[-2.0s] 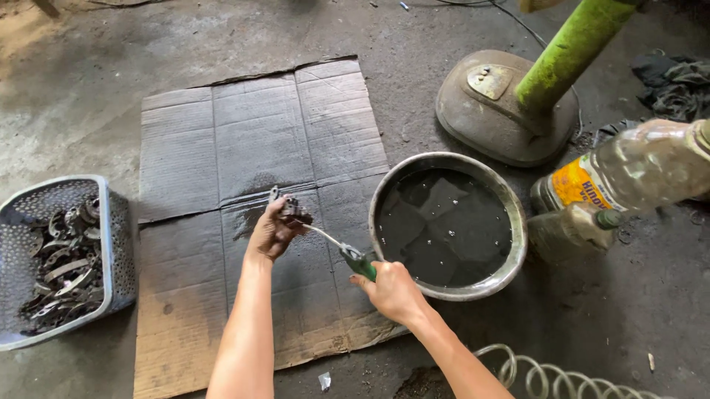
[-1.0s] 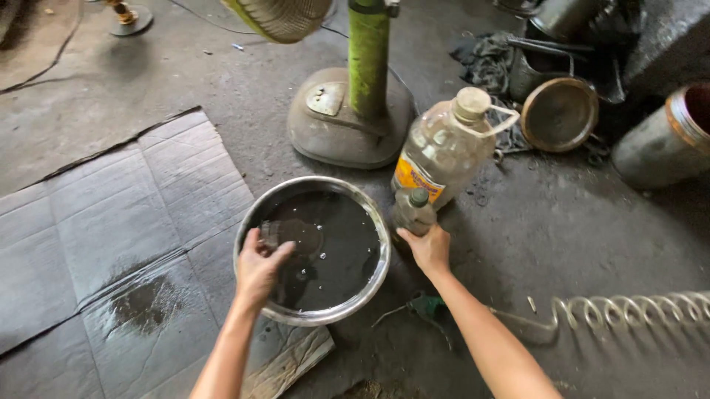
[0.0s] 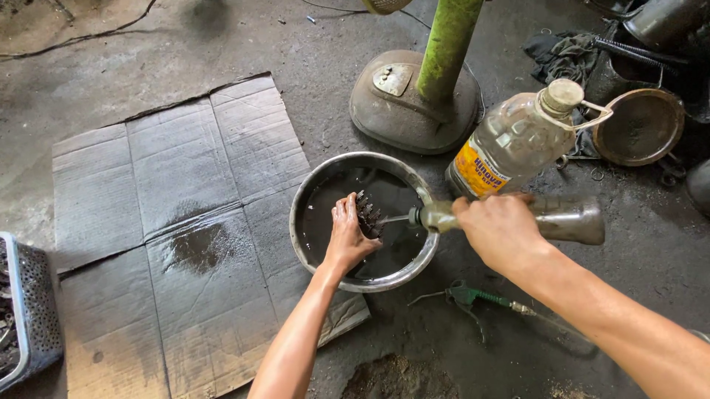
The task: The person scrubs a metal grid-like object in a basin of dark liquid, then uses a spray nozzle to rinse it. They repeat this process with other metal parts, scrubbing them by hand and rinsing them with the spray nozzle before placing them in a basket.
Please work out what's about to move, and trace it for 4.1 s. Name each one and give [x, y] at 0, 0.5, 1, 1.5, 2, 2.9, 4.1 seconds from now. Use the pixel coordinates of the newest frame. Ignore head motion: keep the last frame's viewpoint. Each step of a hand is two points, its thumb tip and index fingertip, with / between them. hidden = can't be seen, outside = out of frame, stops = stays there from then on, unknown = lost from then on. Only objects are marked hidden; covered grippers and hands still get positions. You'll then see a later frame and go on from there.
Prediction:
small squeeze bottle with green cap: [510, 218] [521, 220] [522, 224] [525, 240] [509, 232] [509, 242] [500, 265]
grid-like stack of curved metal parts: [365, 215] [368, 216] [367, 216] [364, 214] [369, 215] [357, 215] [353, 206]
left hand: [377, 245]/[355, 194] [375, 244]/[354, 195] [375, 243]/[353, 196] [377, 238]/[350, 195] [380, 242]/[358, 194] [373, 214]/[362, 205] [355, 185]/[349, 200]
right hand: [481, 212]/[473, 205] [491, 211]/[487, 206] [499, 216]/[488, 210] [499, 234]/[488, 228] [481, 224]/[473, 221] [487, 235]/[477, 227] [481, 270]/[473, 241]

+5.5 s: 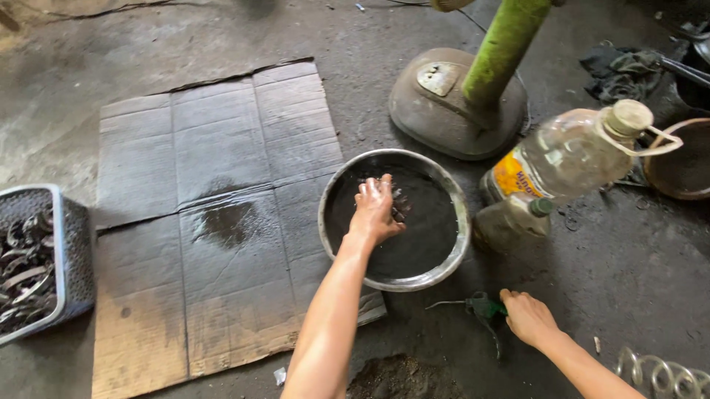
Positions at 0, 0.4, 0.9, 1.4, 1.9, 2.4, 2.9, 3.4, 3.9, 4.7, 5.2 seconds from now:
green air blow gun with coiled hose: [484, 307] [500, 332] [427, 381] [425, 376] [421, 362] [418, 353] [341, 286] [309, 255] [301, 252] [294, 252] [289, 250]
grid-like stack of curved metal parts: [392, 203] [394, 203] [398, 204] [398, 204] [401, 199] [399, 184] [251, 214] [253, 218] [257, 221] [263, 226] [266, 224]
left hand: [398, 226]/[385, 176] [401, 228]/[388, 176] [408, 229]/[393, 179] [406, 230]/[392, 177] [407, 227]/[394, 174] [413, 203]/[380, 163] [264, 231]/[232, 192] [268, 238]/[238, 196] [270, 241]/[242, 198] [278, 245]/[253, 199] [279, 248]/[253, 200]
right hand: [514, 318]/[508, 300] [496, 356]/[505, 348] [436, 395]/outside [435, 397]/[431, 395] [437, 392]/[412, 365] [422, 377]/[436, 382] [333, 306]/[351, 322] [293, 274]/[313, 293] [290, 270]/[302, 295] [286, 268]/[297, 294] [281, 264]/[290, 288]

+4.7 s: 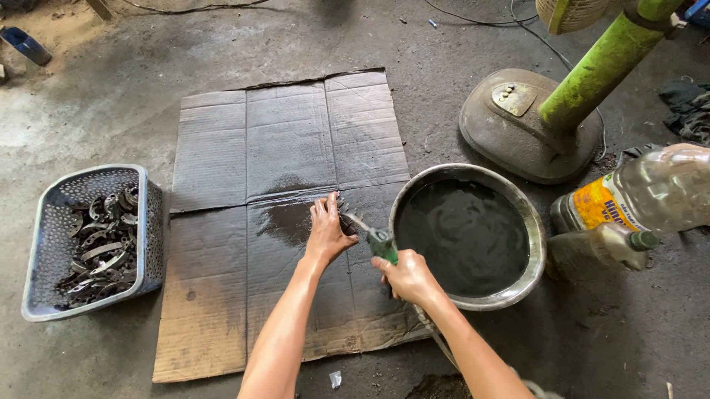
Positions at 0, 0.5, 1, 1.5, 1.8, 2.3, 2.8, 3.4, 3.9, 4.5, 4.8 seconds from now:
green air blow gun with coiled hose: [383, 246] [378, 243] [391, 253] [394, 269] [395, 267] [377, 252] [381, 262] [394, 260] [403, 253] [387, 241] [387, 241]
grid-like stack of curved metal parts: [342, 219] [347, 217] [341, 211] [327, 201] [330, 199] [343, 206] [337, 205] [330, 207] [328, 207] [324, 219] [323, 219]
left hand: [354, 239]/[336, 192] [357, 242]/[338, 193] [352, 237]/[331, 192] [341, 213]/[319, 189] [346, 207]/[327, 191] [357, 205]/[348, 212] [347, 196]/[342, 207] [340, 193]/[331, 206] [342, 200]/[331, 201] [331, 223]/[327, 203] [328, 217]/[329, 202]
right hand: [376, 260]/[385, 287] [371, 256]/[379, 280] [386, 272]/[397, 296] [391, 288]/[400, 292] [394, 288]/[402, 292] [379, 273]/[391, 273] [382, 283]/[392, 282] [391, 277]/[405, 284] [392, 268]/[405, 275] [380, 263]/[394, 266] [381, 259]/[394, 266]

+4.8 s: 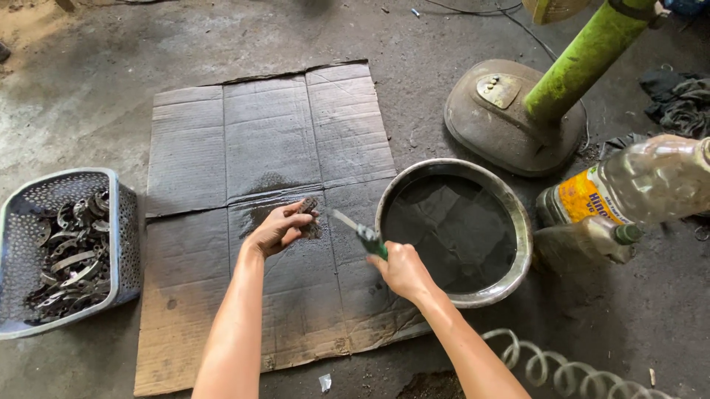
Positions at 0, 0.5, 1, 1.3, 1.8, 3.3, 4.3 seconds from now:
green air blow gun with coiled hose: [372, 242] [376, 265] [360, 236] [370, 251] [407, 293] [518, 313] [518, 313]
grid-like stack of curved metal parts: [307, 219] [302, 212] [314, 218] [305, 213] [192, 224] hidden hidden
left hand: [312, 218]/[313, 202] [297, 202]/[304, 204] [323, 241]/[309, 191] [320, 233]/[294, 194] [199, 210]/[195, 209] [444, 248]/[439, 231] [463, 246]/[461, 236]
right hand: [367, 259]/[381, 266] [368, 282]/[381, 287] [352, 263]/[367, 265] [365, 272]/[381, 277] [406, 313]/[410, 319] [451, 243]/[448, 241] [484, 251]/[492, 238]

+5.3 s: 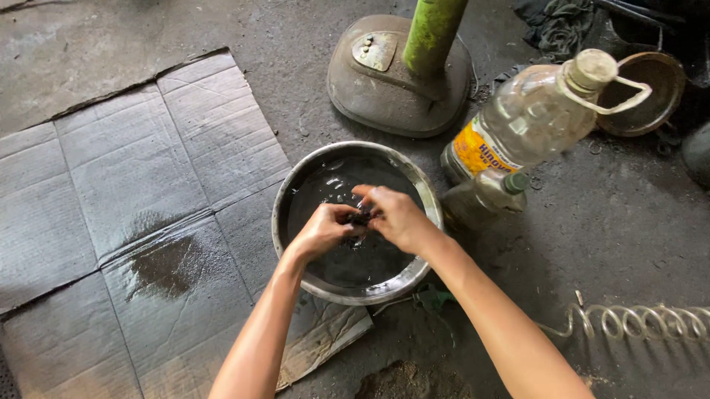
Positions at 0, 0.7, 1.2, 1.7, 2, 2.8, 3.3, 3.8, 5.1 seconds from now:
small bunch of dark metal parts: [358, 217] [311, 217] [328, 227] [353, 224] [350, 222] [338, 212] [337, 214] [336, 215] [353, 199]
left hand: [355, 232]/[364, 218] [315, 214]/[308, 196] [332, 227]/[325, 206] [339, 203]/[341, 201] [361, 215]/[352, 205] [336, 228]/[334, 208] [334, 231]/[334, 207] [333, 232]/[333, 208] [349, 216]/[344, 201]
right hand: [371, 226]/[356, 193] [338, 249]/[335, 236] [380, 246]/[377, 242] [352, 239]/[355, 217] [353, 233]/[352, 218] [377, 239]/[380, 236] [390, 255]/[371, 234] [378, 264]/[366, 235] [457, 319]/[453, 300]

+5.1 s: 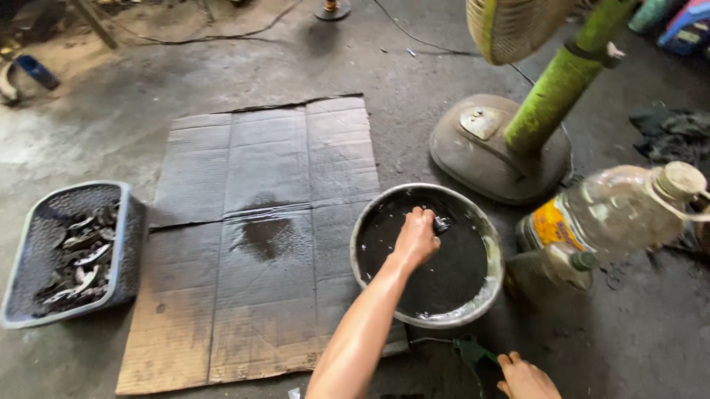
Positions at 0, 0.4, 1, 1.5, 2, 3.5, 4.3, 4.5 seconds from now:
green air blow gun with coiled hose: [472, 351] [483, 370] [353, 296] [316, 272] [326, 276] [317, 278] [372, 324] [514, 385]
small bunch of dark metal parts: [437, 224] [430, 219] [291, 225] [295, 224] [295, 225] [285, 238] [288, 218] [317, 208]
left hand: [428, 237]/[428, 223] [420, 234]/[428, 216] [291, 236]/[291, 217] [295, 239]/[295, 217] [292, 237]/[297, 214] [286, 235]/[281, 222] [287, 229]/[287, 207] [316, 221]/[317, 198]
right hand: [504, 386]/[505, 365] outside/[509, 383] [351, 318]/[357, 319] [317, 294]/[327, 314] [326, 296]/[336, 313] [322, 298]/[330, 315] [381, 354]/[386, 355] outside

